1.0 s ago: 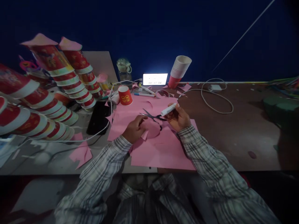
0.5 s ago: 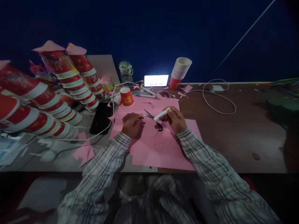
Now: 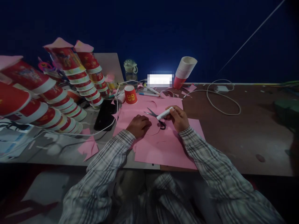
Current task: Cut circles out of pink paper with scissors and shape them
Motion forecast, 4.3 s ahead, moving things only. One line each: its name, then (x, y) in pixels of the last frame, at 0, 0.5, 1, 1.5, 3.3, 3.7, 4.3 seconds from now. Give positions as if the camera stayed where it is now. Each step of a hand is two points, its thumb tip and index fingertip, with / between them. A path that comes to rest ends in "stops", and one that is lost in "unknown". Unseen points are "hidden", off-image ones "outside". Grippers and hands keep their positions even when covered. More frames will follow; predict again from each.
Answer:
white glue stick: (165, 113) (166, 112) (162, 115) (157, 119) (152, 125) (157, 119) (154, 118)
left hand: (150, 125)/(152, 125) (150, 124)/(152, 123) (149, 117)/(149, 116) (155, 126)/(154, 119) (152, 120)/(156, 131) (147, 114)/(157, 124) (154, 121)/(152, 116)
right hand: (170, 108)/(167, 110) (171, 108)/(167, 109) (167, 112)/(164, 112) (160, 116)/(158, 116) (159, 119)/(155, 121) (163, 113)/(159, 115) (162, 115)/(158, 115)

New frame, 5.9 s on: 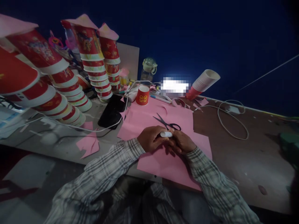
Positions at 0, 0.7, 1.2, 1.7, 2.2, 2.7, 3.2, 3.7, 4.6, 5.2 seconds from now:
white glue stick: (166, 134) (167, 134) (165, 133) (165, 134) (164, 131) (164, 133) (163, 131) (164, 132) (180, 120) (180, 122)
black-handled scissors: (166, 124) (166, 124) (166, 124) (166, 124) (166, 124) (166, 124) (166, 124) (166, 124) (170, 124) (172, 123)
left hand: (167, 138)/(169, 133) (167, 137)/(167, 132) (166, 136)/(166, 131) (166, 137)/(166, 131) (165, 134)/(164, 129) (167, 136)/(163, 131) (166, 135)/(163, 129) (166, 136)/(164, 131) (157, 136)/(161, 135) (160, 137)/(162, 135)
right hand: (170, 128)/(168, 140) (173, 125)/(167, 138) (170, 126)/(168, 140) (169, 126)/(168, 141) (168, 126)/(169, 139) (168, 126)/(167, 141) (168, 128)/(166, 137) (168, 126)/(171, 141) (183, 124)/(181, 121) (179, 124)/(180, 121)

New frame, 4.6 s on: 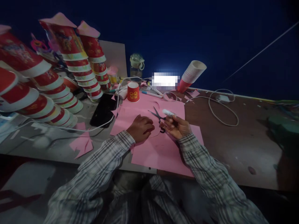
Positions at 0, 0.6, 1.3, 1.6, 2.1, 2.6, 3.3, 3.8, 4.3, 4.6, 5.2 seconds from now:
white glue stick: (169, 113) (169, 115) (174, 112) (168, 120) (164, 125) (163, 126) (164, 126) (163, 126) (164, 125) (168, 124) (163, 127)
black-handled scissors: (160, 118) (162, 117) (167, 114) stops
left hand: (150, 131)/(154, 129) (152, 132)/(155, 129) (150, 129)/(155, 122) (149, 130)/(153, 126) (152, 133)/(154, 125) stops
right hand: (172, 116)/(170, 114) (168, 117)/(170, 114) (173, 113)/(174, 110) (167, 120)/(167, 119) (161, 126)/(163, 125) (160, 127)/(161, 126) (160, 127)/(162, 126) (161, 126)/(162, 126) (161, 127)/(163, 126) (165, 125)/(165, 125) (160, 128)/(162, 128)

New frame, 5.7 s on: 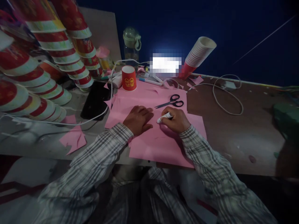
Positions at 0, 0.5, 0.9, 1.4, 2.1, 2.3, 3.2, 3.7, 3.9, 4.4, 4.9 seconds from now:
white glue stick: (164, 117) (165, 121) (163, 119) (166, 120) (169, 111) (166, 115) (167, 112) (164, 113) (167, 118) (167, 115) (169, 113)
right hand: (161, 120)/(163, 119) (162, 121)/(163, 121) (160, 121)/(161, 121) (163, 121)/(164, 120) (167, 112)/(168, 111) (164, 116)/(165, 116) (165, 113)/(167, 112) (163, 114)/(164, 113) (166, 116)/(165, 117) (166, 115)/(166, 115) (167, 113)/(167, 114)

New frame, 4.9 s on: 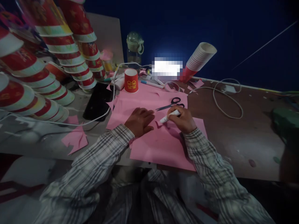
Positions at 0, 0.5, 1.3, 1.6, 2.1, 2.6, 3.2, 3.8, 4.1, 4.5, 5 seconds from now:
white glue stick: (170, 116) (171, 114) (167, 119) (168, 115) (165, 116) (165, 119) (172, 110) (171, 110) (169, 112) (169, 115) (168, 116)
left hand: (154, 128)/(155, 118) (154, 128)/(155, 118) (153, 128)/(155, 118) (153, 128)/(155, 118) (153, 128)/(154, 118) (153, 128)/(155, 118) (152, 121)/(154, 119) (154, 129)/(154, 115) (153, 128)/(153, 112) (148, 124)/(154, 105) (157, 138)/(156, 108)
right hand: (168, 116)/(168, 116) (169, 114)/(168, 115) (166, 119)/(165, 119) (167, 114)/(168, 114) (164, 117)/(166, 116) (163, 120)/(164, 120) (171, 109)/(171, 109) (169, 110)/(170, 110) (168, 113)/(168, 112) (165, 115)/(168, 115) (164, 117)/(166, 116)

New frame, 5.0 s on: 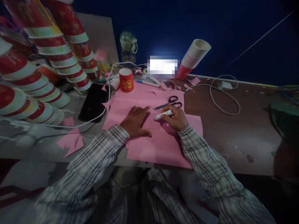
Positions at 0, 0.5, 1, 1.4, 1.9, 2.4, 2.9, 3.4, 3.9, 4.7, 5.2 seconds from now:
left hand: (154, 137)/(152, 107) (157, 134)/(152, 109) (156, 131)/(152, 114) (157, 131)/(152, 114) (150, 128)/(152, 113) (144, 128)/(152, 112) (155, 134)/(155, 114) stops
right hand: (160, 116)/(162, 115) (157, 118)/(161, 117) (161, 115)/(164, 114) (163, 115)/(164, 115) (162, 116)/(164, 115) (159, 119)/(162, 118) (159, 119)/(161, 118) (158, 118)/(162, 117) (157, 121)/(160, 120) (160, 120)/(162, 120) (163, 118)/(163, 117)

